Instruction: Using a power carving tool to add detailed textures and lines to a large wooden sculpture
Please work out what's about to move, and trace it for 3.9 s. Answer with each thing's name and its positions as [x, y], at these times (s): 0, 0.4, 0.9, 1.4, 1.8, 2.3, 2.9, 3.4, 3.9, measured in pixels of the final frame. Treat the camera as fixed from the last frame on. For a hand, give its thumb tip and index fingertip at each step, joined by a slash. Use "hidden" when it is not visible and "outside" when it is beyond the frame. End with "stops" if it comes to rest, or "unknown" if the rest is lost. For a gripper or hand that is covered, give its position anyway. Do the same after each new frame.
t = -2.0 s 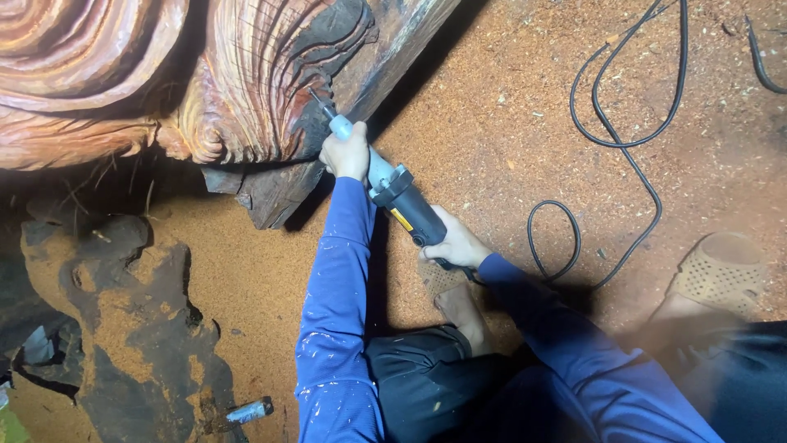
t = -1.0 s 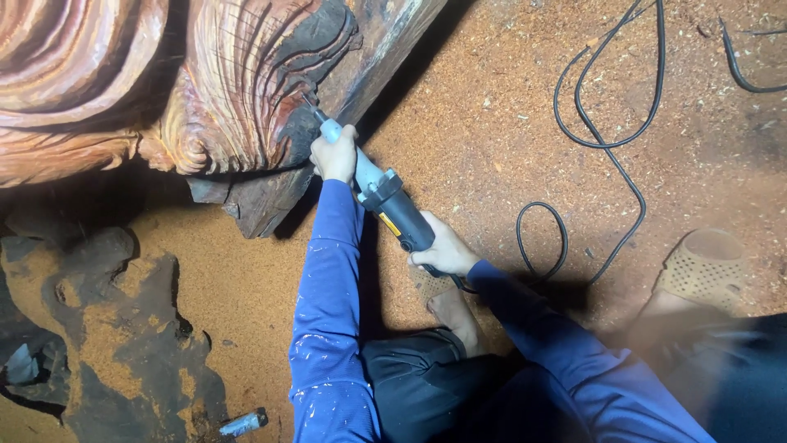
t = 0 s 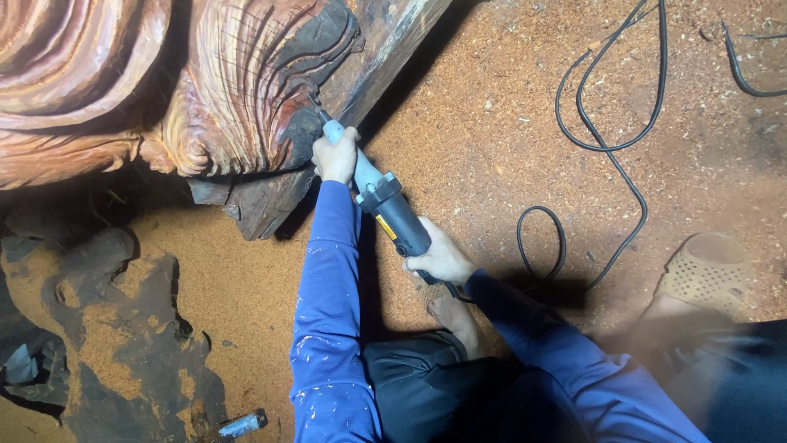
left hand: [362, 136]/[344, 141] [361, 128]/[341, 133] [356, 131]/[350, 134] [350, 133]/[343, 136] [348, 133]/[335, 137] [342, 139]/[328, 142] [338, 144]/[323, 147] [335, 148]/[321, 153] [366, 129]/[344, 128]
right hand: [403, 265]/[402, 228] [395, 269]/[395, 231] [403, 261]/[401, 223] [411, 254]/[410, 210] [412, 254]/[410, 209] [411, 257]/[407, 211] [410, 260]/[405, 212] [417, 257]/[406, 211] [376, 272]/[380, 246]

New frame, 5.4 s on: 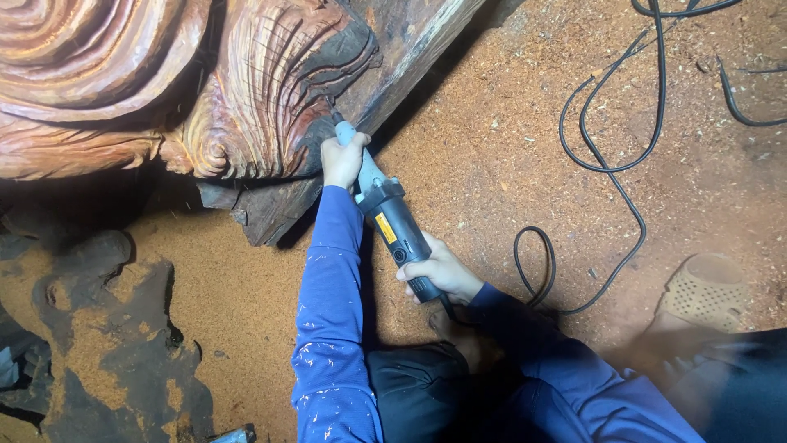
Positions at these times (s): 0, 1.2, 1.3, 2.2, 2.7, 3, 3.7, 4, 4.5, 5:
blue and black power carving grinder: [380, 198] [391, 196] [391, 196] [394, 203] [387, 200] [385, 198] [386, 200] [393, 211] [385, 227] [372, 223]
left hand: [368, 140]/[360, 148] [364, 140]/[361, 146] [363, 139]/[360, 144] [350, 152]/[341, 142] [381, 140]/[372, 150] [377, 138]/[362, 146] [373, 147]/[363, 151] [381, 148]/[375, 139] [381, 167]/[348, 158] [368, 163]/[343, 165]
right hand: [396, 277]/[396, 252] [419, 271]/[415, 232] [420, 267]/[415, 227] [430, 261]/[423, 214] [403, 276]/[403, 249] [400, 273]/[400, 251] [402, 275]/[403, 247] [406, 283]/[408, 241] [388, 300]/[393, 278] [374, 300]/[379, 288]

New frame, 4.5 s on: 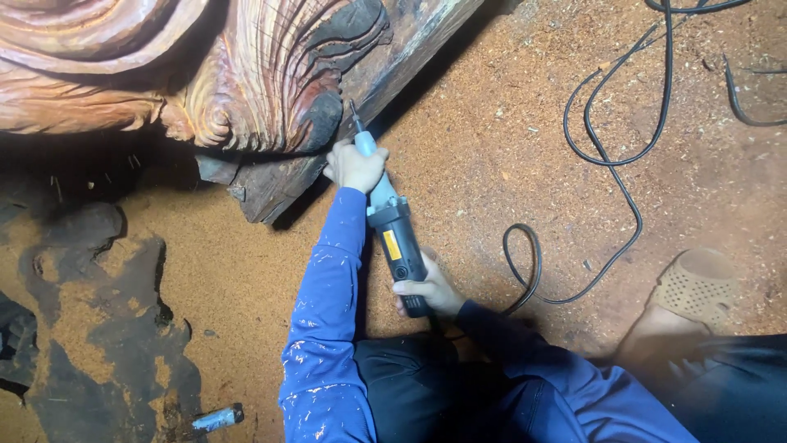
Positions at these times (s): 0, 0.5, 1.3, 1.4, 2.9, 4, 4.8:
left hand: [386, 153]/[351, 142] [373, 148]/[347, 149] [371, 151]/[351, 153] [372, 151]/[352, 152] [369, 153]/[343, 142] [363, 157]/[334, 146] [363, 169]/[350, 175]
right hand: [389, 287]/[394, 266] [376, 287]/[381, 275] [385, 290]/[388, 271] [385, 290]/[388, 271] [408, 284]/[407, 247] [415, 278]/[414, 237] [433, 273]/[428, 232]

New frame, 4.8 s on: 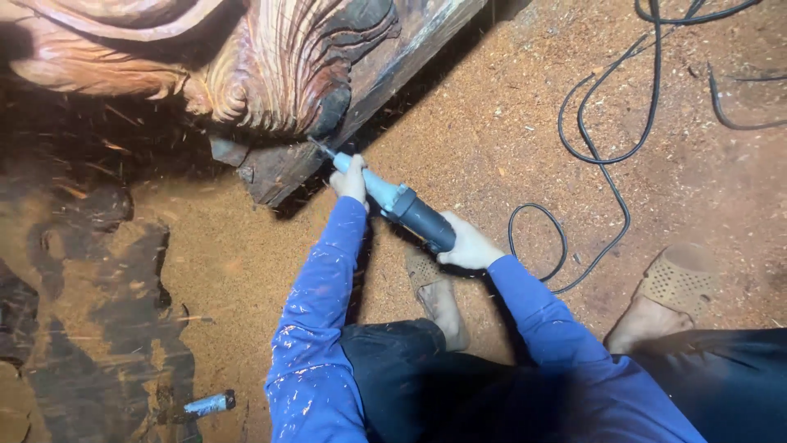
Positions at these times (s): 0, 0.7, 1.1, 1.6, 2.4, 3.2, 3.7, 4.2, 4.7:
blue and black power carving grinder: [400, 204] [395, 183] [394, 181] [394, 178] [402, 181] [406, 177] stops
left hand: [370, 160]/[358, 167] [383, 130]/[356, 126] [381, 127]/[357, 128] [378, 124]/[364, 130] [383, 119]/[362, 131] [372, 128]/[354, 129] [372, 136]/[351, 126] [373, 131]/[354, 132] [378, 134]/[353, 132]
right hand: [433, 261]/[430, 222] [407, 255]/[409, 232] [408, 256]/[408, 230] [412, 252]/[412, 219] [419, 244]/[423, 203] [438, 232]/[433, 191] stops

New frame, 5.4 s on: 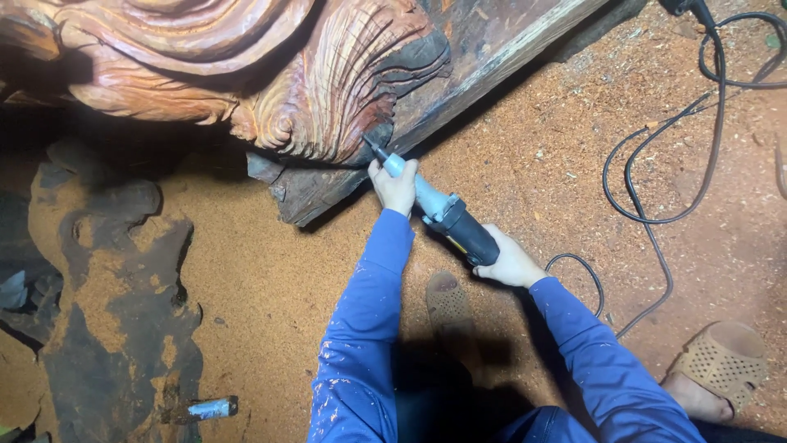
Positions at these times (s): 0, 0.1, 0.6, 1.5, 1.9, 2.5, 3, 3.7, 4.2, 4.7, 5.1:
blue and black power carving grinder: [445, 214] [443, 216] [441, 214] [433, 210] [432, 210] [433, 208] [431, 213] stops
right hand: [466, 272]/[469, 229] [465, 273]/[467, 230] [461, 277]/[463, 236] [453, 273]/[455, 241] [451, 276]/[453, 244] [452, 280]/[453, 245] [437, 288]/[444, 254] [436, 291]/[439, 262] [443, 289]/[445, 260] [437, 289]/[443, 257] [438, 286]/[441, 255]

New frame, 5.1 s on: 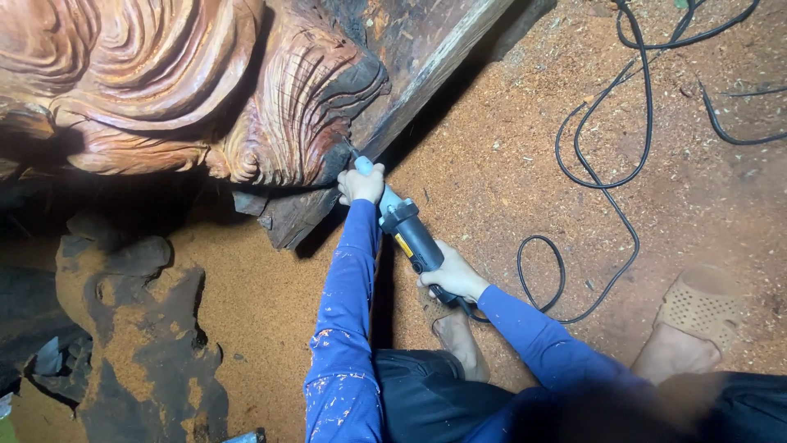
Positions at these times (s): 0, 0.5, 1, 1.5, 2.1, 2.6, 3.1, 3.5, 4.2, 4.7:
left hand: [381, 169]/[357, 173] [380, 169]/[354, 172] [378, 168]/[356, 173] [371, 171]/[349, 174] [369, 163]/[345, 180] [375, 163]/[347, 177] [371, 169]/[358, 175] [379, 166]/[362, 171] [362, 158]/[357, 163] [371, 156]/[361, 165]
right hand: [417, 283]/[418, 254] [411, 284]/[415, 254] [409, 282]/[417, 247] [410, 283]/[416, 250] [406, 284]/[415, 253] [408, 283]/[413, 252] [412, 276]/[417, 240] [410, 280]/[411, 250] [414, 262]/[417, 227] [412, 263]/[417, 229]

